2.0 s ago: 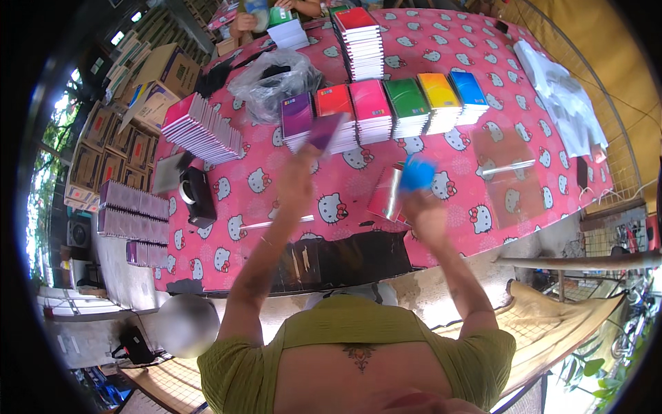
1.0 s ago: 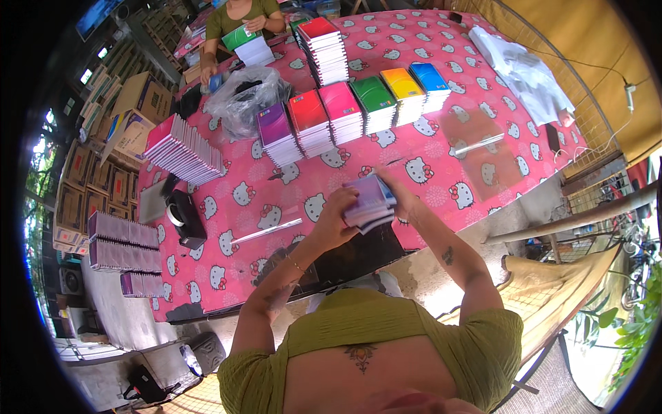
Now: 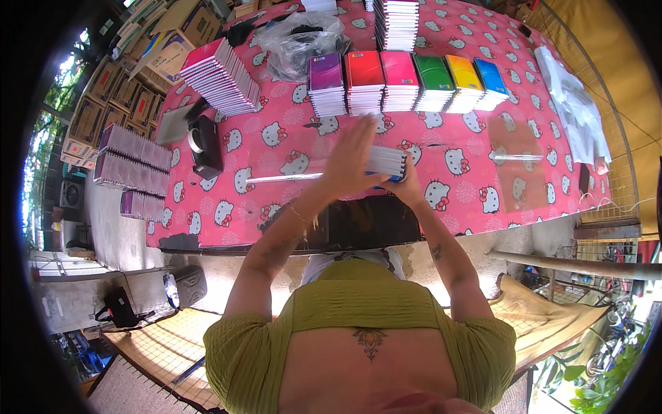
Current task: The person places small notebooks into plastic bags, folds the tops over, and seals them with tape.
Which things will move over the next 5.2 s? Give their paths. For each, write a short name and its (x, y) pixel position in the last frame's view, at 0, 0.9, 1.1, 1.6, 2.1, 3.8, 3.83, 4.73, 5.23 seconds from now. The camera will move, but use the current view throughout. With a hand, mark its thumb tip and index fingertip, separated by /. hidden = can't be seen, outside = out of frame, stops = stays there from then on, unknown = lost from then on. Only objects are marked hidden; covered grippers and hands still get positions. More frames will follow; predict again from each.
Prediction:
bundle of small spiral notebooks: (384, 164) (286, 176) stops
clear plastic wrapper: (287, 186) (287, 186) (287, 186) (285, 189) (281, 176) (282, 168) (282, 168) (277, 177) (281, 175)
left hand: (383, 178)/(373, 126) (277, 164)/(267, 176) (269, 165)/(265, 176) (264, 227)/(265, 220) (252, 185)/(249, 179) (285, 146)/(285, 140) (285, 148)/(284, 142) (283, 187)/(285, 175) (275, 181)/(278, 167)
right hand: (376, 181)/(395, 148) (305, 174)/(313, 171) (308, 176)/(315, 175) (317, 220)/(315, 215) (324, 177)/(326, 171) (279, 211)/(275, 187) (279, 211)/(274, 186) (289, 196)/(285, 176) (297, 197)/(293, 179)

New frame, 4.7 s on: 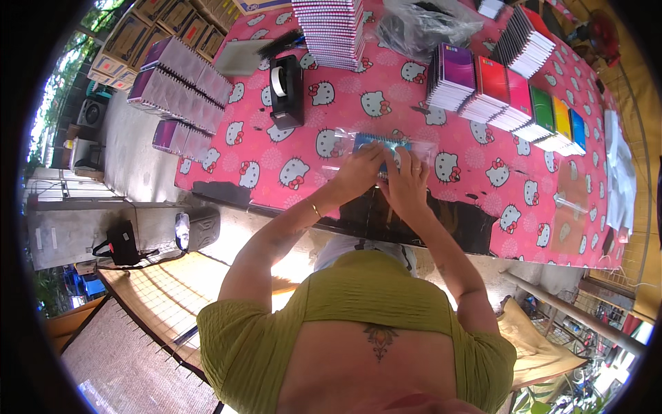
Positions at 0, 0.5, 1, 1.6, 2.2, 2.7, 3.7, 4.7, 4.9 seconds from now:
left hand: (381, 163)/(387, 152) (375, 155)/(383, 142) (347, 133)/(348, 133) (382, 154)/(386, 145) (379, 170)/(383, 159) (282, 112)/(282, 110) (382, 161)/(362, 159) (274, 110)/(270, 107) (280, 110)/(280, 108)
right hand: (385, 175)/(391, 154) (389, 178)/(392, 158) (388, 177)/(389, 156) (391, 156)/(397, 148) (388, 177)/(395, 150) (392, 177)/(395, 157) (389, 183)/(393, 163) (398, 150)/(396, 135) (383, 151)/(381, 135)

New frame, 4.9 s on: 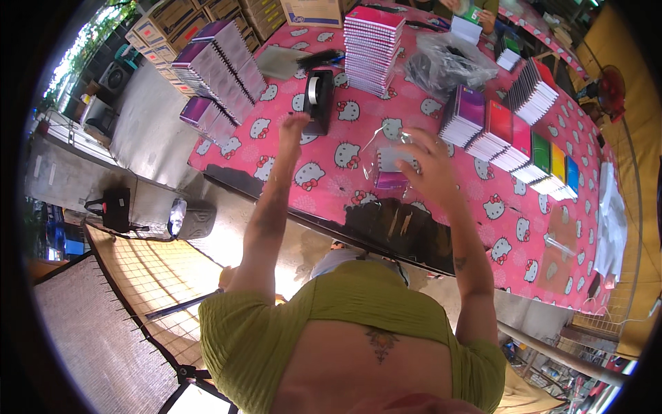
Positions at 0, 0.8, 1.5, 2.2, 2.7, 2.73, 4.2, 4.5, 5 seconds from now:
clear plastic wrapper: (392, 161) (392, 160) (391, 156) (396, 159) (389, 164) (391, 163) (404, 167) (397, 168) (395, 166)
left hand: (306, 118)/(306, 117) (374, 152)/(379, 147) (381, 152)/(380, 134) (388, 155)/(387, 141) (306, 116)/(304, 116) (308, 114)/(306, 115) (403, 169)/(392, 145) (379, 167)/(374, 145) (304, 116)/(305, 118)
right hand: (397, 164)/(397, 150) (405, 169)/(412, 145) (401, 145)/(397, 137) (399, 160)/(403, 139) (397, 158)/(405, 142) (399, 158)/(406, 142) (388, 193)/(376, 185) (398, 184)/(407, 159) (384, 175)/(392, 153)

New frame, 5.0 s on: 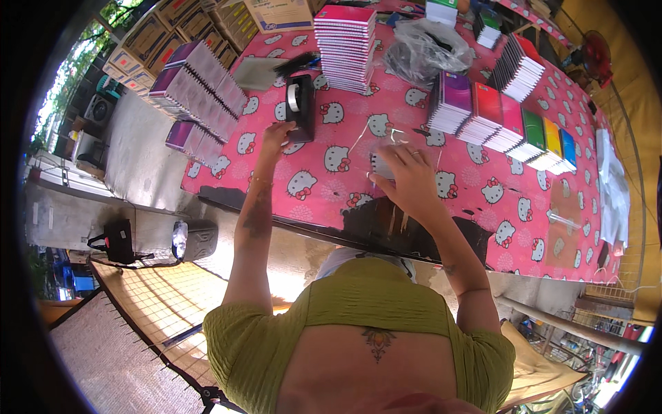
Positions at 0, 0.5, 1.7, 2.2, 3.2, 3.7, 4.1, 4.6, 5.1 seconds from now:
bundle of small spiral notebooks: (388, 168) (389, 168) (393, 168) (390, 168) (393, 166) (392, 167) (394, 168) (390, 166) (194, 132)
clear plastic wrapper: (388, 165) (389, 164) (397, 166) (392, 164) (393, 163) (392, 166) (394, 166) (390, 165) (194, 132)
left hand: (292, 122)/(293, 124) (302, 138)/(305, 132) (397, 158)/(407, 140) (387, 165)/(395, 145) (378, 142)/(375, 132) (290, 132)/(292, 134) (384, 148)/(381, 140) (371, 158)/(372, 142) (188, 141)/(184, 149)
right hand: (378, 175)/(383, 152) (376, 173)/(381, 160) (395, 192)/(391, 173) (401, 162)/(400, 144) (400, 167)/(407, 149) (401, 166)/(406, 148) (401, 165)/(406, 147) (423, 157)/(431, 137) (480, 384)/outside

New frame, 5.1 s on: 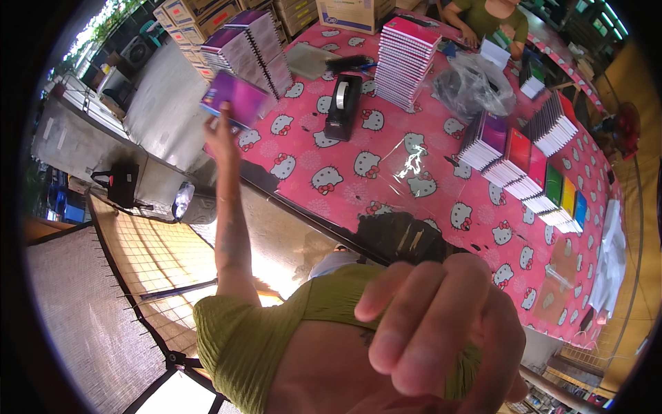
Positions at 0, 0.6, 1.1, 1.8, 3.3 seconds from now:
bundle of small spiral notebooks: (234, 100) (212, 93) stops
clear plastic wrapper: (234, 100) (212, 93) stops
left hand: (226, 107)/(218, 115) (186, 107)/(188, 114) (545, 218)/(560, 202) (492, 246)/(503, 240) (496, 242)/(504, 239)
right hand: (492, 387)/(449, 409) (498, 199)/(512, 176) (571, 230)/(579, 220) (541, 226)/(553, 213) (525, 245)/(529, 230)

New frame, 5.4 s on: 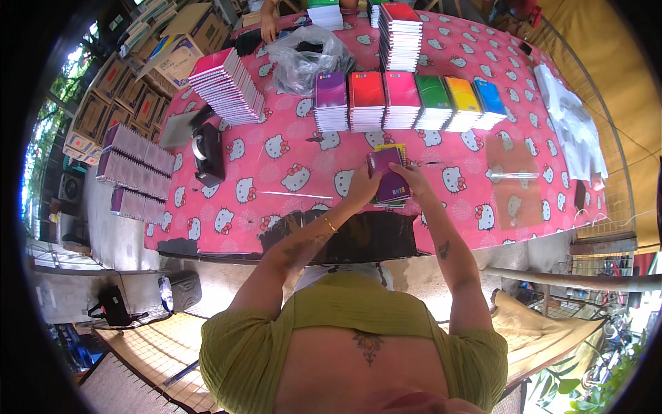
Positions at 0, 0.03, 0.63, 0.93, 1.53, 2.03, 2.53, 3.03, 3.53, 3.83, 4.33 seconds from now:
bundle of small spiral notebooks: (389, 175) (389, 175) (392, 187) (391, 185) (390, 187) (397, 191) (351, 179) (304, 180) (304, 183) stops
clear plastic wrapper: (297, 199) (297, 199) (297, 199) (297, 199) (297, 199) (297, 199) (297, 199) (315, 187) (308, 188) (306, 195) (304, 202)
left hand: (382, 172)/(376, 162) (380, 174)/(375, 165) (386, 204)/(379, 169) (394, 204)/(379, 162) (385, 204)/(380, 168) (403, 216)/(403, 169) (355, 180)/(330, 158) (291, 166)/(289, 178) (293, 170)/(280, 183) (295, 170)/(282, 179) (265, 223)/(267, 219)
right hand: (396, 164)/(396, 166) (391, 163)/(390, 165) (405, 207)/(415, 160) (387, 205)/(413, 163) (379, 202)/(406, 168) (384, 203)/(398, 174) (368, 196)/(390, 162) (340, 210)/(341, 168) (342, 222)/(333, 214) (317, 254)/(311, 252) (324, 249)/(320, 245)

